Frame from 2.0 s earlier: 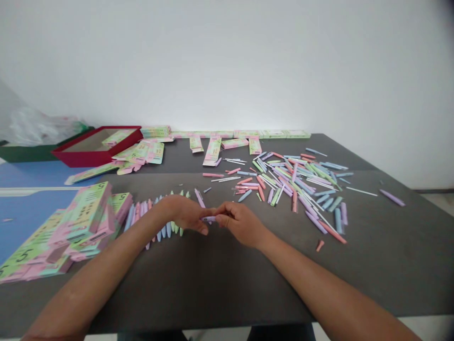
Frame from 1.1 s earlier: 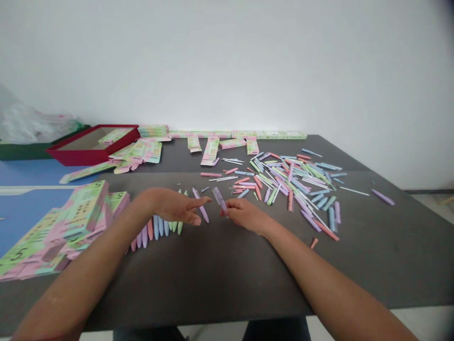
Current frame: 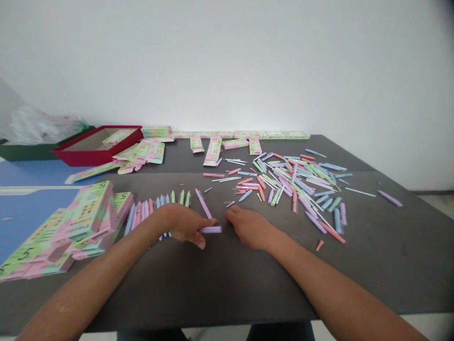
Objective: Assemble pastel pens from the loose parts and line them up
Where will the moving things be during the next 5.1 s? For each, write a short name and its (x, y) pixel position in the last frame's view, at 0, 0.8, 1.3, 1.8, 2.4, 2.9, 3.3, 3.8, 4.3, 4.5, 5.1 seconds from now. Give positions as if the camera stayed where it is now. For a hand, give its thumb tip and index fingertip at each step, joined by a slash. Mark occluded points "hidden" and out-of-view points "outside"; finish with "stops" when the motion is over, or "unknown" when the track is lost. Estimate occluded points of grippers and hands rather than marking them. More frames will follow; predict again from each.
small purple pen plunger: hidden hidden (244, 222) (234, 213) (234, 210) (234, 210) (234, 210) (234, 210) (234, 210) (238, 218) (238, 219)
right hand: (236, 225)/(228, 224) (249, 214)/(232, 200) (257, 207)/(255, 205) (241, 213)/(240, 213) (258, 195)/(255, 195) (252, 198)/(249, 198) (243, 200)/(239, 199) (236, 204)/(233, 201) (240, 204)/(238, 204) (245, 216)/(243, 216) (248, 218)/(242, 215)

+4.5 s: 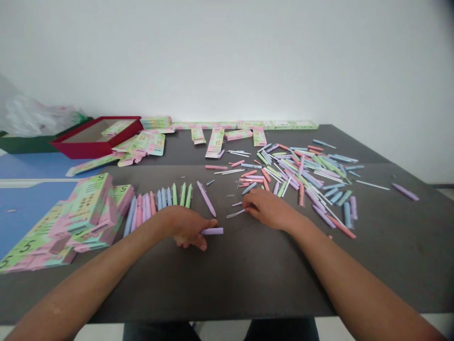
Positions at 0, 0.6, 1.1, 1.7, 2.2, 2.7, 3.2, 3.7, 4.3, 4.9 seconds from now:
right hand: (248, 209)/(246, 210) (251, 212)/(244, 209) (256, 209)/(249, 210) (250, 214)/(249, 211) (244, 214)/(244, 213) (243, 214)/(244, 213) (243, 214)/(243, 213) (242, 214)/(242, 213) (248, 201)/(247, 200) (244, 197)/(244, 198)

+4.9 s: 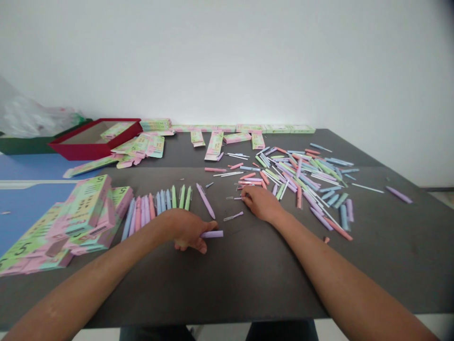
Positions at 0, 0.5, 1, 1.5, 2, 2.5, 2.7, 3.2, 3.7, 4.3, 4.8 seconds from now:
small purple pen plunger: (238, 198) (237, 198) (233, 198) (231, 199) (232, 201) (239, 187) (239, 188) hidden hidden (234, 209) (234, 209)
right hand: (243, 199)/(243, 200) (242, 198)/(242, 199) (238, 199)/(238, 200) (236, 201)/(233, 197) (234, 200)/(233, 201) (238, 186)/(239, 190) (240, 187)/(241, 190) (239, 195)/(240, 197) (242, 195)/(238, 196) (248, 197)/(241, 188) (244, 215)/(242, 212)

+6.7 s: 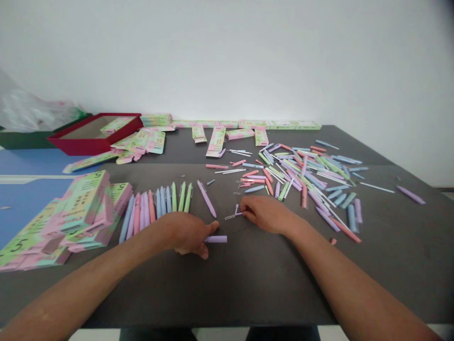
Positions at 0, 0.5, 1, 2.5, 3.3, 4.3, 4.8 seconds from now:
small purple pen plunger: (239, 214) (238, 214) (237, 215) (230, 206) (241, 193) (244, 190) (241, 193)
small clear plastic pen sleeve: (229, 217) (229, 217) (228, 218) (226, 203) (241, 186) hidden hidden
right hand: (245, 213)/(246, 214) (245, 214)/(245, 215) (243, 215)/(243, 214) (230, 206)/(231, 208) (241, 190)/(244, 197) (244, 187)/(246, 194) (241, 192)/(243, 192)

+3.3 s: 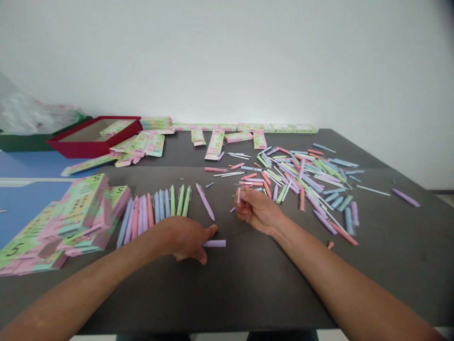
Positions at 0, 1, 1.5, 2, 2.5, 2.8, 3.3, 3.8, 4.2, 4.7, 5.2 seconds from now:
small purple pen plunger: (239, 196) (242, 193) (239, 196) (239, 197) (239, 198) (240, 198) (242, 198) (242, 197) (243, 195) (246, 195) (249, 197)
right hand: (239, 194)/(242, 201) (242, 191)/(244, 197) (240, 195)/(242, 196) (240, 197)/(236, 189) (239, 195)/(237, 191) (240, 195)/(238, 189) (241, 195)/(240, 186) (242, 196)/(242, 189) (241, 195)/(243, 189) (244, 196)/(244, 192) (247, 197)/(245, 188)

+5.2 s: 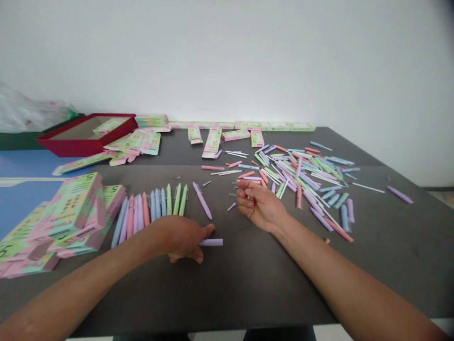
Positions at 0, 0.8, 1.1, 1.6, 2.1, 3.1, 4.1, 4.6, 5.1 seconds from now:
small purple pen plunger: (246, 195) (244, 199) (243, 199) (242, 197) (243, 200) hidden (250, 213) stops
right hand: (244, 195)/(243, 186) (248, 182)/(242, 189) (242, 200)/(241, 192) (240, 193)/(234, 191) (245, 205)/(239, 196) (243, 207)/(233, 207) (281, 173)/(275, 168) (257, 188)/(249, 188) (236, 203)/(235, 204)

